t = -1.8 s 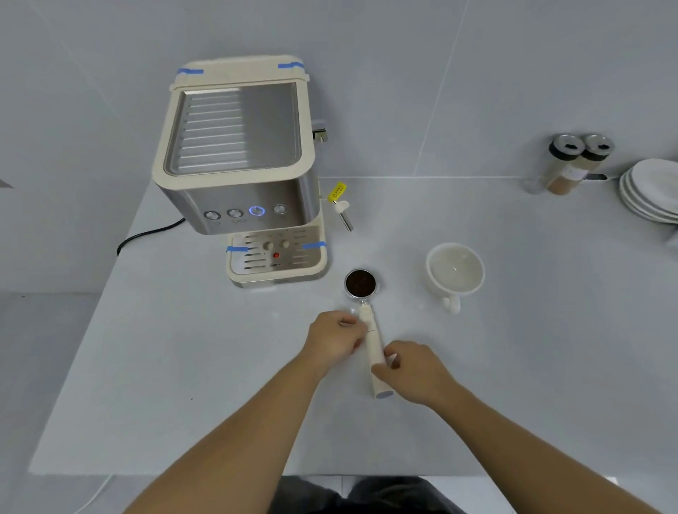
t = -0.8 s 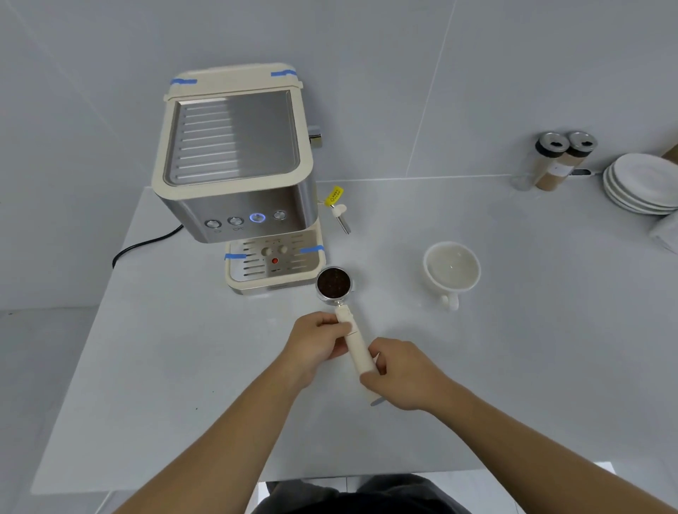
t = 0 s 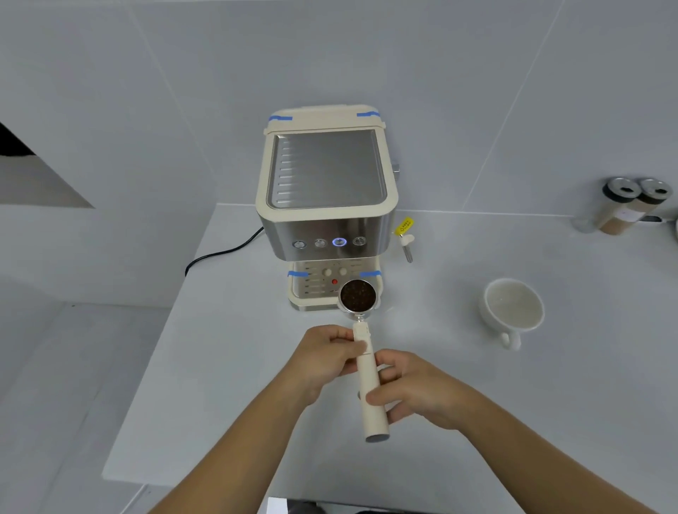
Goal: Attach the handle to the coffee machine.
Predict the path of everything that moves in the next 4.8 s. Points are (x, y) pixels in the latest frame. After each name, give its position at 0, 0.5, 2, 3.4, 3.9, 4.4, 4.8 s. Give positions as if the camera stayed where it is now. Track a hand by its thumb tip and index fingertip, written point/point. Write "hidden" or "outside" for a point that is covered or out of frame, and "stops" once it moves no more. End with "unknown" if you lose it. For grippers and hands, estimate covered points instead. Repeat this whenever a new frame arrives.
cream-handled portafilter: (367, 360) (351, 342) (319, 280) (282, 272) (289, 275) (330, 281) (335, 280)
left hand: (363, 348)/(363, 344) (279, 246)/(287, 242) (346, 189)/(343, 154) (340, 187)/(346, 161) stops
right hand: (368, 402)/(357, 373) (347, 379)/(342, 357) (305, 306)/(304, 285) (255, 277)/(277, 264) (261, 285)/(280, 264) (311, 307)/(310, 289) (317, 310)/(316, 291)

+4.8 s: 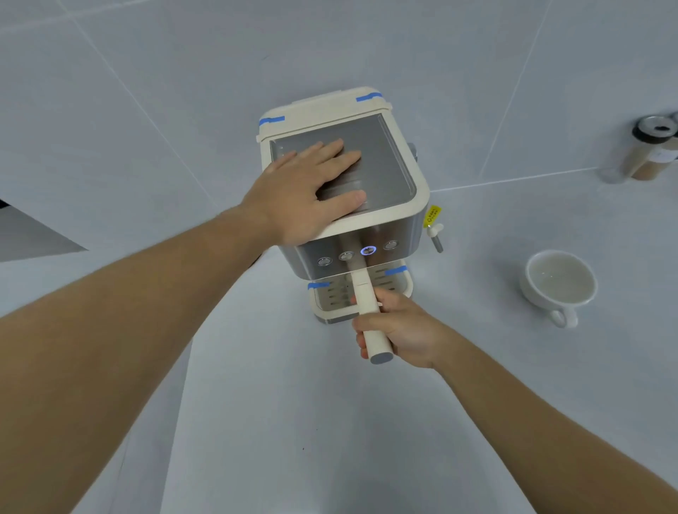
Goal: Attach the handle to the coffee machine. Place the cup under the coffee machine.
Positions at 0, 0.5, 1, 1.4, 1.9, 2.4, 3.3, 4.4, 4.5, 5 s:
white ceramic cup: (558, 282) (558, 282) (558, 282) (558, 282) (558, 282) (559, 277) (438, 306) (383, 276) stops
left hand: (360, 193)/(357, 150) (357, 194)/(349, 156) (434, 230)/(443, 219) (501, 318)/(515, 315) (552, 297)/(561, 297) (546, 288)/(549, 280) (444, 325)/(431, 313) (388, 299)/(376, 289) (387, 298)/(379, 287) (396, 303)/(392, 289)
right hand: (353, 327)/(346, 305) (378, 324)/(368, 313) (525, 271)/(503, 271) (644, 267)/(617, 270) (612, 280)/(600, 276) (590, 276)/(582, 268) (467, 307)/(451, 287) (399, 276)/(381, 265) (398, 276)/(380, 268) (394, 279)/(381, 267)

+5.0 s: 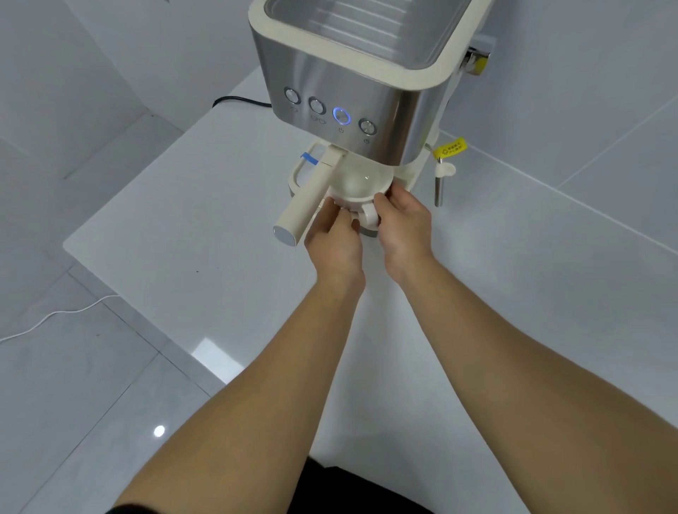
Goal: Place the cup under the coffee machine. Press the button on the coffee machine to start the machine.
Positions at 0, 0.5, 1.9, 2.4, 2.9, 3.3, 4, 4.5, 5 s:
left hand: (353, 216)/(354, 196) (354, 216)/(348, 189) (275, 60)/(298, 23) (317, 96)/(364, 18) (337, 112)/(365, 29) (335, 112)/(368, 22) (311, 55)/(358, 17) (312, 55)/(360, 14) (315, 39)/(353, 23)
right hand: (372, 197)/(372, 179) (368, 189)/(367, 174) (408, 58)/(409, 22) (390, 73)/(400, 62) (383, 69)/(407, 38) (382, 69)/(412, 38) (379, 65)/(400, 47) (379, 63)/(398, 37) (389, 52)/(404, 81)

